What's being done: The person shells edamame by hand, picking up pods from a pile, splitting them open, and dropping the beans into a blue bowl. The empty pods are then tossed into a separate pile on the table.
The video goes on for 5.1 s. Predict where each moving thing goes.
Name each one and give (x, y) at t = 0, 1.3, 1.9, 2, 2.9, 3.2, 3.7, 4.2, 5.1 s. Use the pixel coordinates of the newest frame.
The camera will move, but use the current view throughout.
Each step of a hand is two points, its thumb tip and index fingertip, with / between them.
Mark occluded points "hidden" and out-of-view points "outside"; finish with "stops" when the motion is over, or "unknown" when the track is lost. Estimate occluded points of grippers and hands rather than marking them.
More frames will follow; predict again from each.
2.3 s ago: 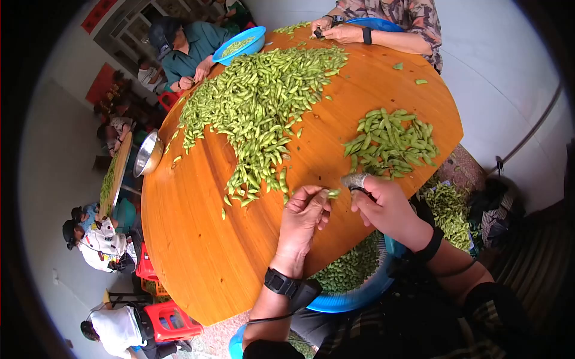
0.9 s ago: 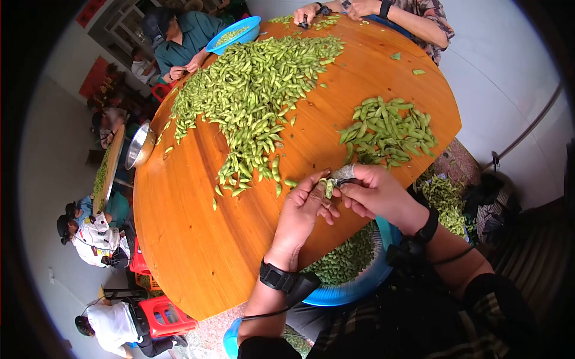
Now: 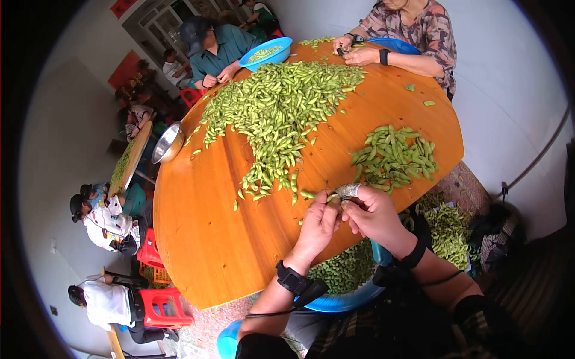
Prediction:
small black cutter with teal strap: (351, 200) (354, 203) (349, 199) (348, 198) (363, 191) (358, 206) (355, 219) (353, 220) (348, 220)
green edamame pod: (307, 195) (337, 197) (335, 199) (333, 201) (347, 189) hidden hidden hidden hidden
green edamame pod: (295, 198) (295, 198) (295, 198) (295, 198) (295, 198) (311, 231) (338, 230) (335, 228) (332, 229)
left hand: (336, 199)/(340, 196) (338, 209)/(337, 192) (329, 203)/(336, 195) (327, 201)/(336, 194) (302, 219)/(309, 203) (311, 238)/(309, 218) (336, 238)/(340, 214) (337, 234)/(340, 216) (329, 237)/(336, 218)
right hand: (346, 207)/(337, 199) (350, 207)/(348, 214) (346, 204)/(342, 206) (347, 204)/(342, 207) (357, 195)/(351, 186) (350, 214)/(352, 210) (343, 227)/(348, 225) (342, 224)/(350, 226) (339, 224)/(345, 226)

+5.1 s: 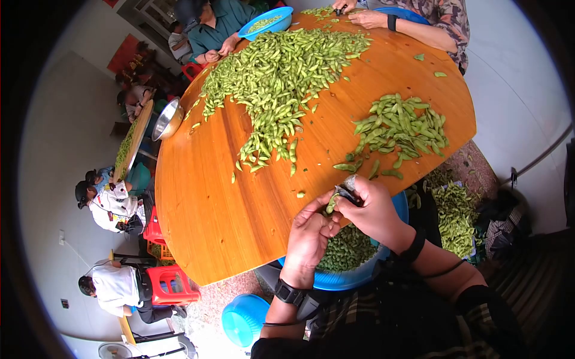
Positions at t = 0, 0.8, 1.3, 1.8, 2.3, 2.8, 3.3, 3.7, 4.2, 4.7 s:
small black cutter with teal strap: (348, 195) (347, 200) (352, 190) (391, 138) (387, 146) (354, 171) (351, 172) (347, 168) (347, 168) (389, 146)
left hand: (327, 212)/(336, 191) (328, 212)/(336, 200) (320, 227)/(330, 214) (307, 212)/(308, 203) (290, 168)/(286, 164) (334, 165)/(338, 158) (337, 181)/(337, 161) (334, 176)/(336, 164) (331, 169)/(337, 161) (318, 200)/(324, 195)
right hand: (338, 199)/(345, 201) (337, 202)/(348, 203) (341, 195)/(347, 195) (387, 142)/(386, 147) (386, 150)/(375, 143) (349, 174)/(342, 177) (345, 178)/(340, 178) (343, 175)/(334, 172) (343, 174)/(333, 170) (385, 150)/(378, 146)

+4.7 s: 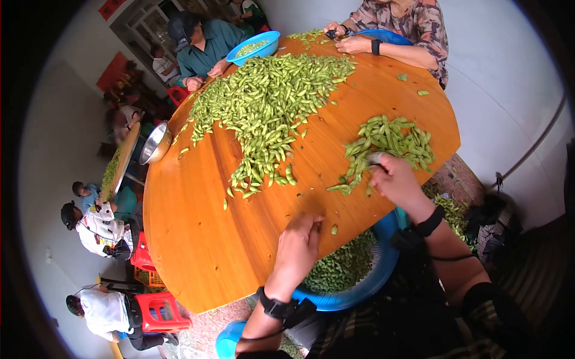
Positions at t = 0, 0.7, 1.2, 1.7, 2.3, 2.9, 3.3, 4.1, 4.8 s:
small black cutter with teal strap: (379, 166) (354, 183) (341, 186) (343, 184) (332, 187) stops
green edamame pod: hidden (317, 176) (326, 183) (327, 183) (322, 179) (320, 181) stops
left hand: (314, 223)/(319, 218) (317, 184)/(321, 176) (327, 195)/(325, 173) (328, 194)/(328, 175) (325, 196)/(325, 171) (321, 192)/(322, 174) (319, 190)/(323, 174) (313, 186)/(321, 178) (318, 193)/(329, 190)
right hand: (376, 170)/(369, 167) (351, 188)/(347, 193) (339, 192)/(338, 199) (340, 187)/(337, 194) (331, 194)/(327, 201) (327, 189)/(320, 193) (329, 185)/(324, 190) (325, 188)/(317, 183) (329, 190)/(322, 189)

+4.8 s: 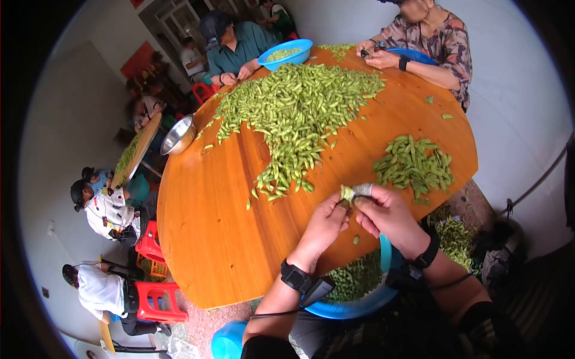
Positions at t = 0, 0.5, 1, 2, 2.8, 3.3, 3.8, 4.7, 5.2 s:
small black cutter with teal strap: (361, 198) (371, 202) (391, 184) (357, 192) (353, 194) (346, 194) (349, 195) (358, 198) (400, 178)
green edamame pod: (347, 193) (359, 200) (364, 201) hidden hidden hidden hidden hidden hidden
left hand: (346, 202)/(356, 201) (364, 235)/(359, 227) (309, 193)/(311, 186) (339, 199)/(340, 180) (337, 197)/(342, 184) (332, 197)/(337, 190) (327, 194)/(336, 186) (331, 207)/(342, 196) (358, 269)/(365, 259)
right hand: (359, 201)/(351, 199) (372, 206)/(373, 203) (389, 188)/(389, 187) (354, 198)/(352, 203) (350, 198)/(342, 200) (343, 197)/(336, 199) (347, 194)/(342, 198) (354, 199)/(346, 195) (397, 180)/(398, 187)

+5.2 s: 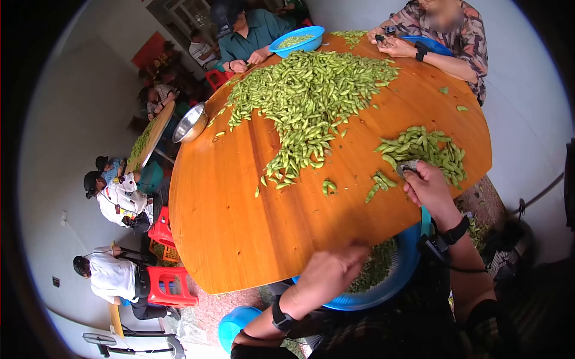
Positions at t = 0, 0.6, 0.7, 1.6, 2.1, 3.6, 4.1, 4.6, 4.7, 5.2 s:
small black cutter with teal strap: (410, 171) (387, 189) (374, 195) (359, 194) (363, 198) (368, 192) (369, 196) (364, 190) stops
green edamame pod: (331, 186) (329, 191) (339, 188) (343, 192) (343, 193) (343, 186) (352, 189) (345, 185) stops
left hand: (360, 264)/(368, 254) (326, 193)/(322, 192) (335, 195)/(336, 188) (347, 197)/(353, 185) (345, 196)/(355, 186) (350, 190)/(353, 180) (351, 197)/(355, 188) (338, 186)/(348, 179) stops
right hand: (407, 173)/(408, 180) (387, 193)/(377, 186) (373, 197)/(365, 195) (358, 197)/(352, 197) (361, 199)/(358, 202) (365, 190)/(360, 193) (364, 196)/(361, 200) (358, 198)/(350, 192) (355, 195)/(346, 181) (359, 199)/(350, 187)

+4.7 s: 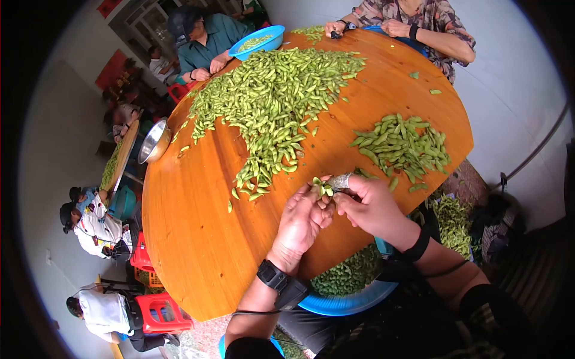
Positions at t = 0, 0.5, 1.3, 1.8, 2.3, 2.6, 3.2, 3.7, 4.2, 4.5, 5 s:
small black cutter with teal strap: (346, 191) (347, 193) (369, 180) (346, 203) (351, 197) (349, 199) (355, 194) (361, 202) (405, 158) (404, 176) (403, 173)
green edamame pod: (323, 188) (325, 191) (355, 176) hidden hidden hidden hidden hidden hidden hidden hidden
green edamame pod: hidden hidden hidden (328, 194) (332, 193) (332, 196) (336, 194) (337, 202) hidden hidden hidden
left hand: (316, 188)/(325, 178) (320, 189)/(328, 178) (317, 187)/(326, 179) (326, 195)/(329, 186) (335, 203)/(334, 183) (334, 206)/(334, 185) (331, 195)/(340, 185) (326, 200)/(338, 193) (334, 247)/(336, 241) (329, 192)/(326, 187) (298, 182)/(298, 172)
right hand: (338, 197)/(326, 183) (342, 200)/(331, 189) (365, 185)/(358, 179) (344, 209)/(347, 208) (348, 202)/(345, 209) (347, 204)/(340, 207) (352, 201)/(345, 203) (355, 207)/(348, 204) (406, 162)/(410, 164) (403, 178)/(408, 180) (401, 176)/(406, 178)

